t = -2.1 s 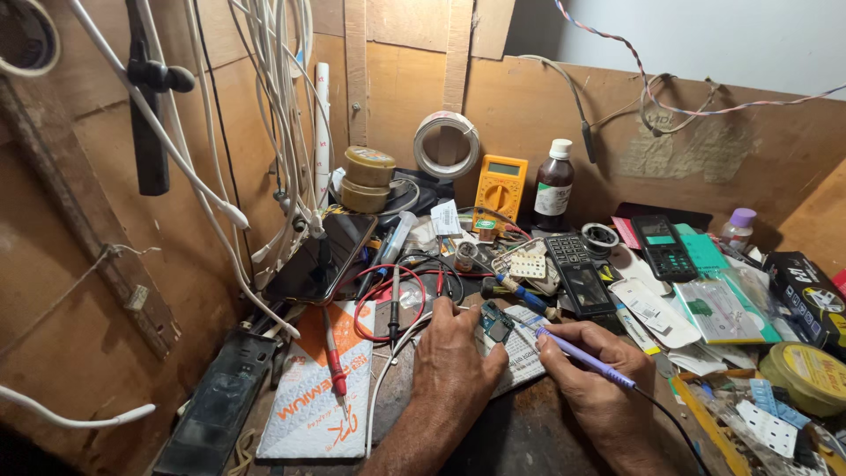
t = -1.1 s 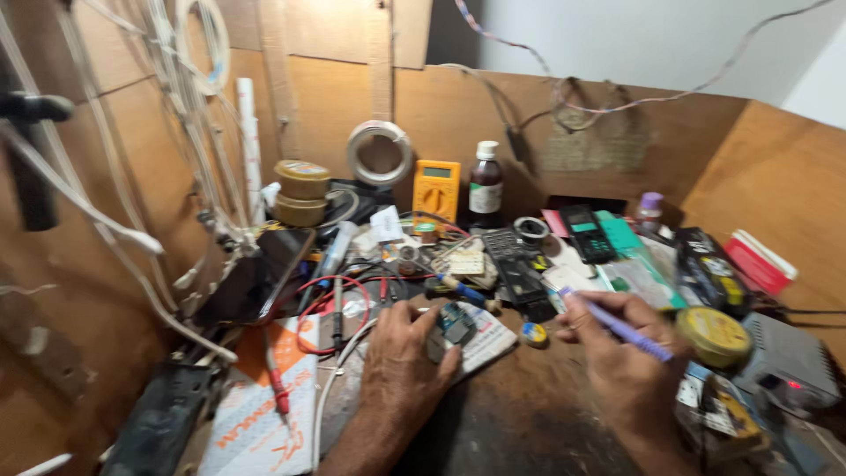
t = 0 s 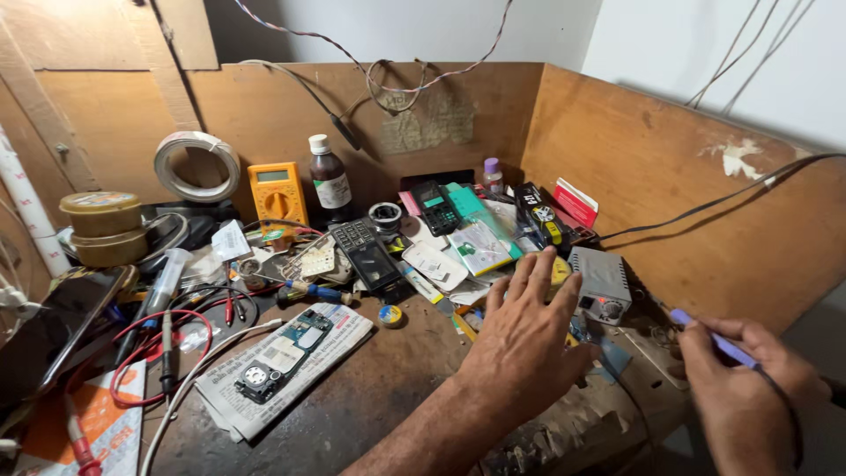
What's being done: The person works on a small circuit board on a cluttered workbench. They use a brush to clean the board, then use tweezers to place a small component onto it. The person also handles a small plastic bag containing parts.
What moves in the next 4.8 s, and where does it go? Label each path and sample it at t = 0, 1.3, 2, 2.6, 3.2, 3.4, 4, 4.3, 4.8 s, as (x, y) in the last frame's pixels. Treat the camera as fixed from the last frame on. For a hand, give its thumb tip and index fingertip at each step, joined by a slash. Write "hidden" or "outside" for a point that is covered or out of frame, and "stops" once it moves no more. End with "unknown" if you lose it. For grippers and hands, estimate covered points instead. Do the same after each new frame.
purple soldering iron: (716, 341) (648, 311) hidden hidden hidden hidden hidden hidden hidden
phone circuit board: (284, 354) (284, 354) (284, 354) (264, 343) (206, 373) (165, 397) stops
left hand: (593, 357)/(569, 276) (251, 332)/(249, 322) (273, 331)/(275, 319) (283, 361)/(280, 321) (267, 356)/(242, 323) (210, 367)/(220, 349) (116, 452)/(113, 436) (70, 443)/(69, 438) (50, 440)/(55, 434)
right hand: (693, 327)/(702, 330) (493, 303)/(490, 313) (355, 328)/(358, 333) (363, 336)/(368, 336) (361, 334)/(369, 335) (358, 336)/(367, 335) (359, 338)/(366, 336) (358, 339)/(366, 338) (353, 342)/(361, 341)

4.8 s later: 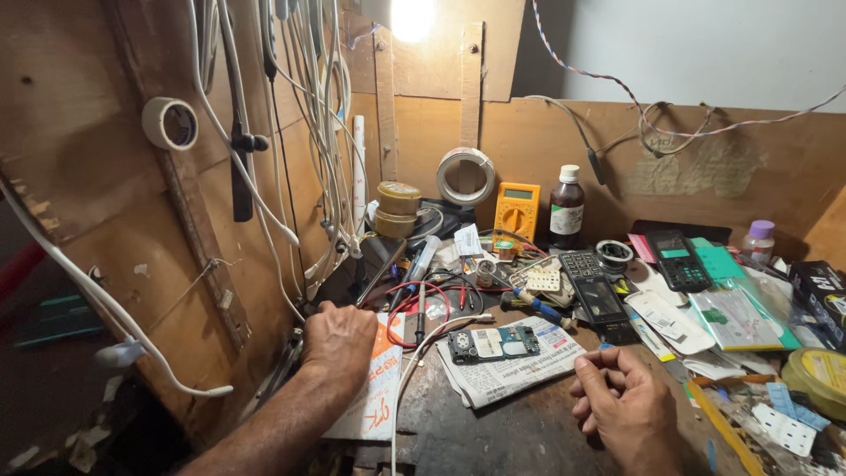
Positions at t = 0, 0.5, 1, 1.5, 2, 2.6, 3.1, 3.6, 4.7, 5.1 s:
phone circuit board: (493, 344) (493, 344) (493, 344) (493, 344) (493, 344) (493, 344) (517, 342) (509, 339) (513, 337) (527, 333)
worn toothbrush: hidden hidden hidden hidden hidden (511, 293) (578, 343) (542, 344) (553, 349) (592, 326)
left hand: (353, 337)/(354, 334) (328, 325)/(336, 323) (309, 314)/(318, 318) (307, 305)/(313, 306) (321, 321)/(326, 325) (503, 290)/(508, 277) (518, 355)/(516, 311) (516, 355)/(491, 284) (518, 353)/(498, 300) (504, 348)/(513, 311)
right hand: (578, 361)/(582, 364) (578, 365)/(579, 365) (552, 354)/(553, 355) (506, 362)/(508, 359) (463, 371)/(466, 370) (502, 334)/(494, 324) (594, 358)/(596, 362) (553, 364)/(554, 349) (568, 363)/(568, 348) (606, 339)/(589, 338)

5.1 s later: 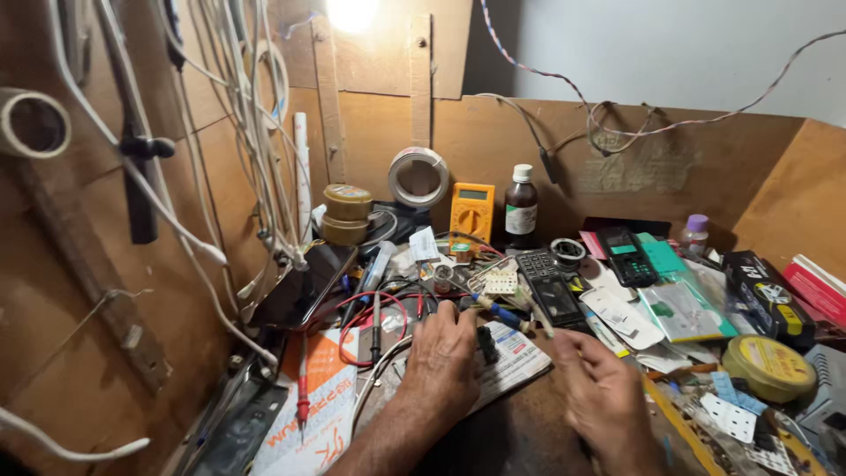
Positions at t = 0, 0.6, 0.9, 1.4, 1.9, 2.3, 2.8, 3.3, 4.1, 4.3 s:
phone circuit board: (484, 345) (461, 322) (463, 308) (462, 307) (458, 306) stops
worn toothbrush: (549, 333) (523, 315) (520, 310) (495, 310) (489, 317) (491, 313) stops
left hand: (461, 363)/(469, 322) (480, 345)/(476, 303) (458, 319)/(476, 298) (447, 330)/(464, 293) (450, 328)/(457, 292) (446, 330)/(459, 290) (450, 326)/(467, 287) (449, 327)/(467, 287) (447, 321)/(466, 287) (447, 329)/(461, 286)
right hand: (563, 346)/(546, 345) (527, 329)/(524, 302) (523, 330)/(523, 296) (497, 327)/(496, 292) (490, 331)/(488, 295) (496, 330)/(492, 295) (491, 325)/(491, 289) stops

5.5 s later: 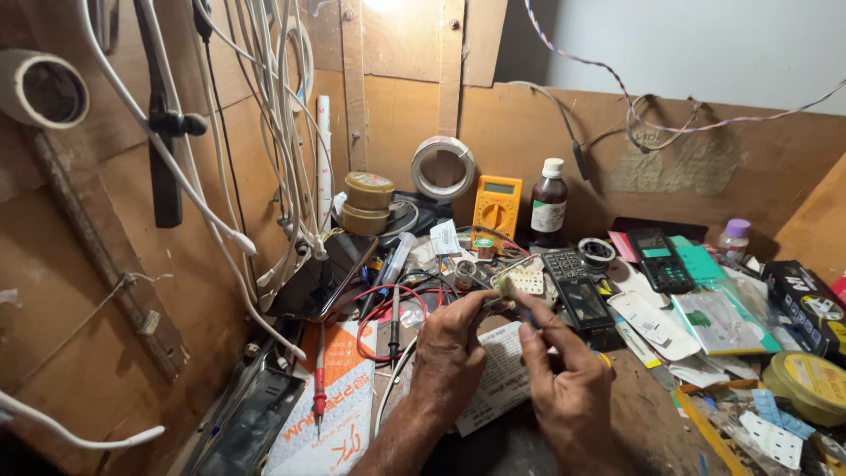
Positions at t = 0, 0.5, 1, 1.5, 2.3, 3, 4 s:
worn toothbrush: (524, 313) (521, 315) (521, 310) (522, 313) (542, 306) (524, 311) (519, 316)
right hand: (523, 330)/(524, 294) (523, 328)/(523, 293) (524, 330)/(526, 293) (521, 326)/(524, 292) (537, 320)/(540, 282) (520, 328)/(524, 292) (520, 330)/(521, 294)

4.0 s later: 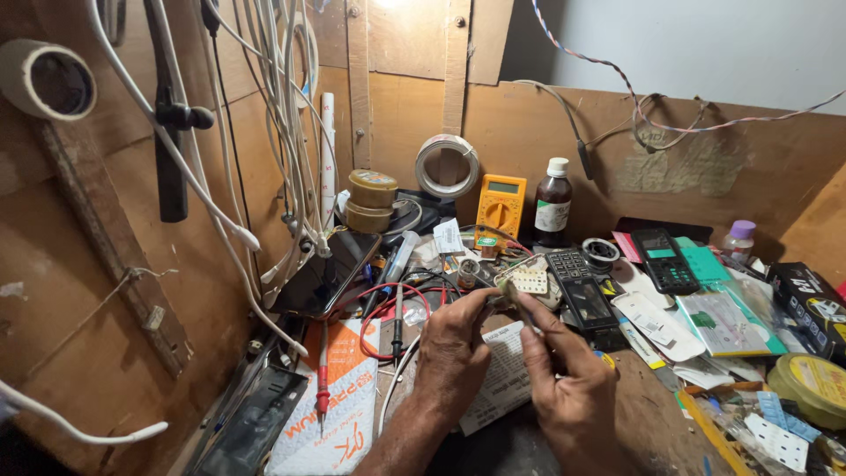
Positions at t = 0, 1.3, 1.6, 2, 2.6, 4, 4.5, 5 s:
worn toothbrush: (525, 315) (536, 312) (526, 319) (554, 305) (545, 305) (533, 308) (532, 310) (554, 306)
left hand: (477, 329)/(498, 286) (481, 331)/(502, 291) (481, 330)/(498, 287) (485, 325)/(506, 288) (489, 313)/(513, 292) (489, 323)/(510, 290) (492, 320)/(511, 290) (490, 333)/(511, 290)
right hand: (526, 329)/(527, 293) (533, 328)/(535, 292) (530, 332)/(528, 294) (547, 326)/(549, 286) (539, 321)/(542, 284) (535, 327)/(539, 291) (531, 324)/(534, 287) (550, 321)/(556, 282)

